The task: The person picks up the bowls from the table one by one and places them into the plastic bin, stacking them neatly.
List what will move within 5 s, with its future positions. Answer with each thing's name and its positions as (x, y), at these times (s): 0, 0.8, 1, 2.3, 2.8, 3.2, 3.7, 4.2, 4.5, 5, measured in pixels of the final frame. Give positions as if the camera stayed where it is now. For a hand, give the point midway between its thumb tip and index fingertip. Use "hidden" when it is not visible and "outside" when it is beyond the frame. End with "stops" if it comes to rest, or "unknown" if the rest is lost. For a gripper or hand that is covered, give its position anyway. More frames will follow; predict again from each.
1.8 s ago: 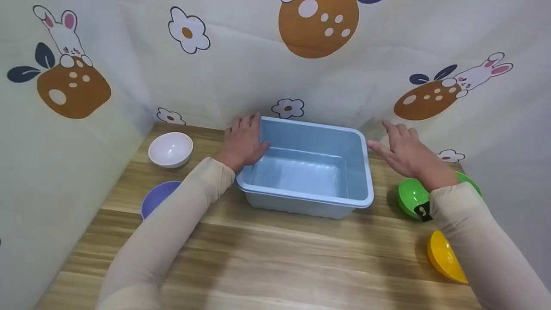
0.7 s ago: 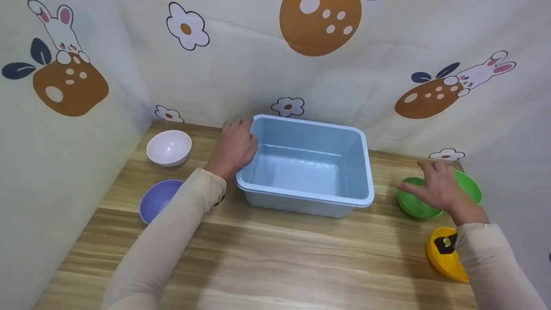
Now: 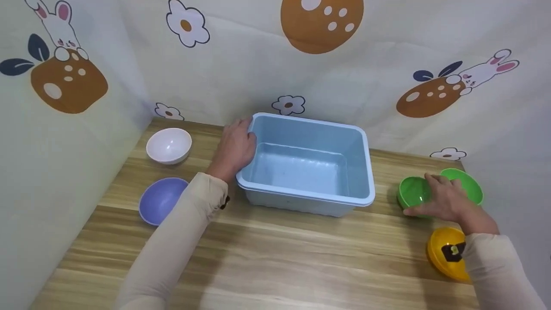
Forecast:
green plastic bowl: (418, 196) (417, 197) (416, 196) (411, 185) (409, 174) (406, 163) (393, 154) (374, 144) (361, 144) (345, 145)
right hand: (412, 194) (411, 196) (410, 197) (403, 185) (402, 175) (398, 164) (384, 155) (368, 148) (355, 146) (340, 149)

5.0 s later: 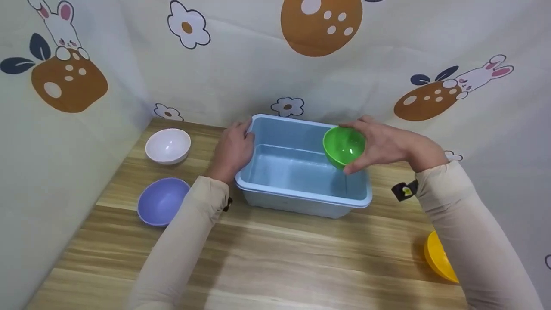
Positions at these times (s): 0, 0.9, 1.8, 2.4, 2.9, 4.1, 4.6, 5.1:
green plastic bowl: (343, 147) (315, 146) (307, 144) (300, 146) (294, 152) (294, 164) (296, 167) (297, 168)
right hand: (338, 151) (309, 150) (301, 148) (295, 151) (290, 156) (291, 167) (293, 170) (294, 172)

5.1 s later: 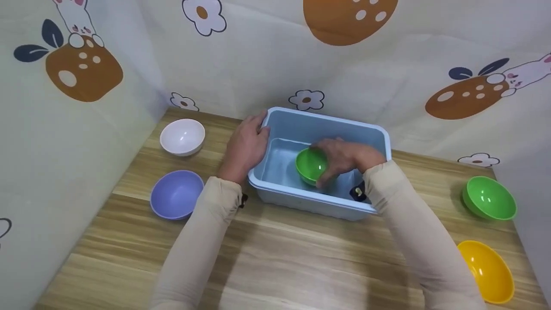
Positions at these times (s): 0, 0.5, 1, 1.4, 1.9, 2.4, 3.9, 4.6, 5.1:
right hand: (310, 169) (311, 168) (314, 170) (313, 170) (314, 168) (312, 160) (323, 131) (354, 126) (379, 126)

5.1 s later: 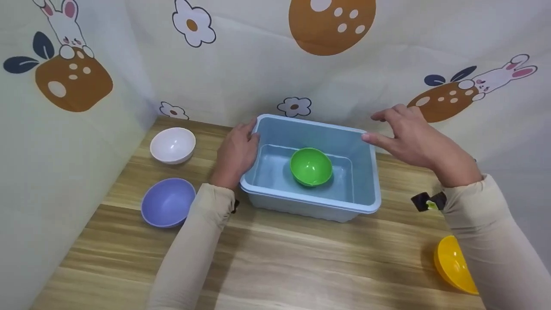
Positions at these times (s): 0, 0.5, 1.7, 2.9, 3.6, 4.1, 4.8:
right hand: (363, 130) (390, 132) (441, 163) (451, 215) (446, 236) (447, 246) (454, 253)

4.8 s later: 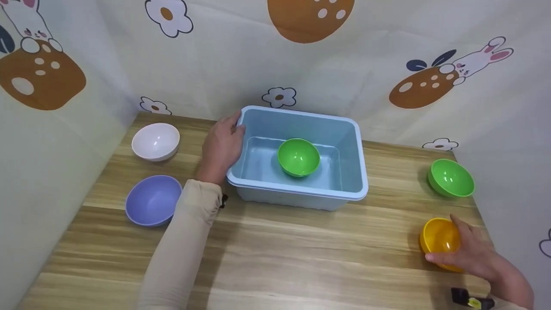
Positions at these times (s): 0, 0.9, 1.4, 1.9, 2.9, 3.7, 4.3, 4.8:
yellow plastic bowl: (445, 244) (444, 242) (444, 240) (441, 234) (442, 219) (446, 205) (443, 190) (440, 180)
right hand: (438, 234) (436, 235) (436, 235) (432, 230) (432, 211) (430, 202) (433, 187) (430, 177)

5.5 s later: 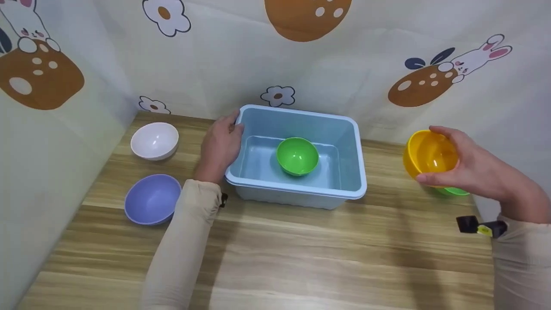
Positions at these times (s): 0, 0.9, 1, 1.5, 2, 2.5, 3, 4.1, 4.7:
yellow plastic bowl: (430, 157) (399, 134) (395, 132) (380, 125) (364, 120) (352, 118) (340, 116) (325, 118) (312, 124)
right hand: (421, 154) (387, 134) (385, 134) (370, 128) (354, 124) (342, 118) (329, 116) (314, 120) (303, 127)

